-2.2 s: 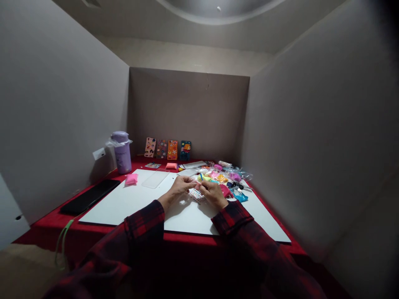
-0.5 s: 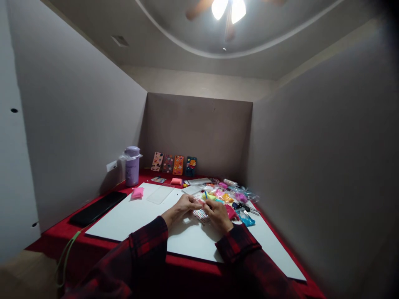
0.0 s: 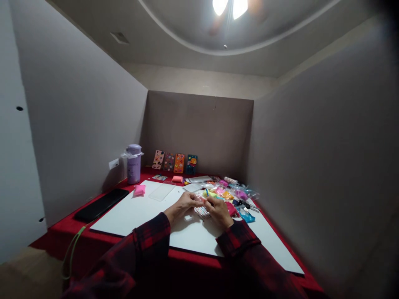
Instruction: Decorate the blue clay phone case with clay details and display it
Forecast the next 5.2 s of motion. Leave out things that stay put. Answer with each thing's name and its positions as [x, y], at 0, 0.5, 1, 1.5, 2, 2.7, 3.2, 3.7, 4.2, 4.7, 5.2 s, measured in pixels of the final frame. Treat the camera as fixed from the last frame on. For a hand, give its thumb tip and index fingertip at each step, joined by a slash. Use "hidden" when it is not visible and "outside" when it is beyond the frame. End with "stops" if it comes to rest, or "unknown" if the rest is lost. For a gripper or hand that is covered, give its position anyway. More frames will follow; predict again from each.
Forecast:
small bag of pale pink clay: [202, 201] [202, 201] [202, 201] [202, 200] [204, 201] [203, 202] [198, 203] [200, 200] [195, 196] [195, 197] [200, 199]
blue craft knife: [207, 193] [207, 193] [207, 194] [208, 192] [207, 202] [206, 200] [206, 209] [211, 215] [210, 206] [197, 211] [197, 211]
left hand: [202, 198]/[199, 203] [203, 199]/[200, 203] [201, 197]/[199, 201] [202, 199]/[200, 202] [203, 200]/[202, 203] [202, 199]/[202, 202] [200, 197]/[200, 201] [201, 197]/[201, 200] [195, 188]/[197, 194] [194, 190]/[195, 194] [197, 194]/[197, 198]

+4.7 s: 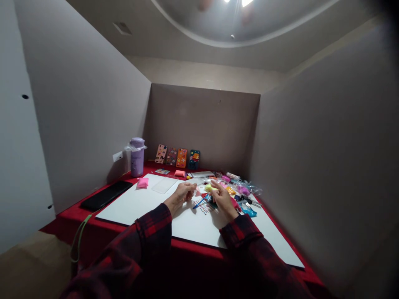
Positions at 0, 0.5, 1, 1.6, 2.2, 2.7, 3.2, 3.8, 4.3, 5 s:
small bag of pale pink clay: [197, 191] [202, 193] [203, 192] [204, 194] [204, 194] [204, 194] [205, 196] [203, 192] stops
left hand: [197, 184]/[197, 188] [200, 187]/[199, 192] [201, 187]/[201, 191] [200, 189]/[200, 193] [200, 189]/[200, 194] [202, 189]/[201, 193] [203, 190]/[202, 196] [200, 186]/[200, 190] [203, 188]/[201, 189] [207, 191]/[202, 191]
right hand: [210, 188]/[208, 184] [203, 194]/[204, 195] [207, 193]/[207, 195] [208, 192]/[207, 197] [206, 193]/[207, 197] [207, 191]/[209, 195] [207, 192]/[207, 195] [208, 190]/[209, 193] [208, 190]/[208, 190] [204, 191]/[205, 192]

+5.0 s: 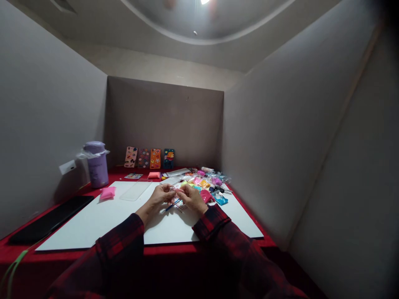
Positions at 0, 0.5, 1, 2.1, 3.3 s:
small bag of pale pink clay: [176, 194] [178, 192] [180, 192] [200, 199] [200, 199]
left hand: [179, 191]/[175, 191] [177, 189]/[174, 192] [174, 187]/[173, 192] [184, 183]/[183, 185] [180, 183]/[178, 187]
right hand: [178, 191]/[179, 191] [179, 190]/[180, 192] [181, 188]/[182, 192] [218, 184]/[220, 181] [213, 183]/[213, 180]

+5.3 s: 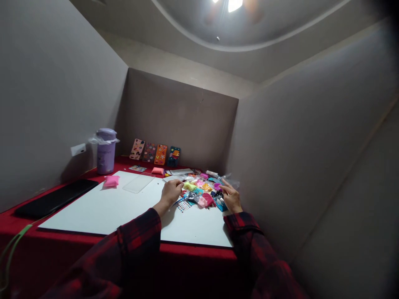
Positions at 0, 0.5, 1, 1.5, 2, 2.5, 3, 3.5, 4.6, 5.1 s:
bag of magenta clay: [204, 176] [204, 176] [204, 176] [204, 176] [204, 176] [204, 176] hidden hidden [189, 186] [186, 185]
bag of purple-pink clay: [218, 187] [216, 186] [214, 186] [213, 185] [206, 176] [196, 184] stops

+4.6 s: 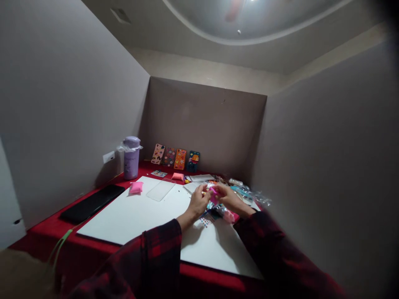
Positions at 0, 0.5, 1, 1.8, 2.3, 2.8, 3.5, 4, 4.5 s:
bag of bright pink clay: [136, 189] [136, 189] [136, 189] [136, 189] [125, 185] [158, 191] [211, 201] [208, 201] [210, 208]
bag of magenta clay: [213, 195] [216, 201] [223, 214] [248, 259] stops
left hand: [212, 190]/[211, 187] [210, 193]/[210, 195] [211, 196]/[211, 197] [162, 174]/[157, 171] [145, 181]/[139, 177] unknown
right hand: [211, 191]/[211, 189] [217, 198]/[215, 192] unknown

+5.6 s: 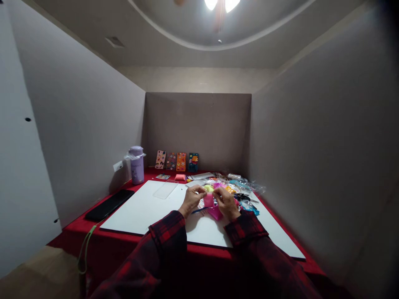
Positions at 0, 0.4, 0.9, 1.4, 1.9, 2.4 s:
bag of bright pink clay: [209, 200] [207, 196] [206, 198] [205, 191] stops

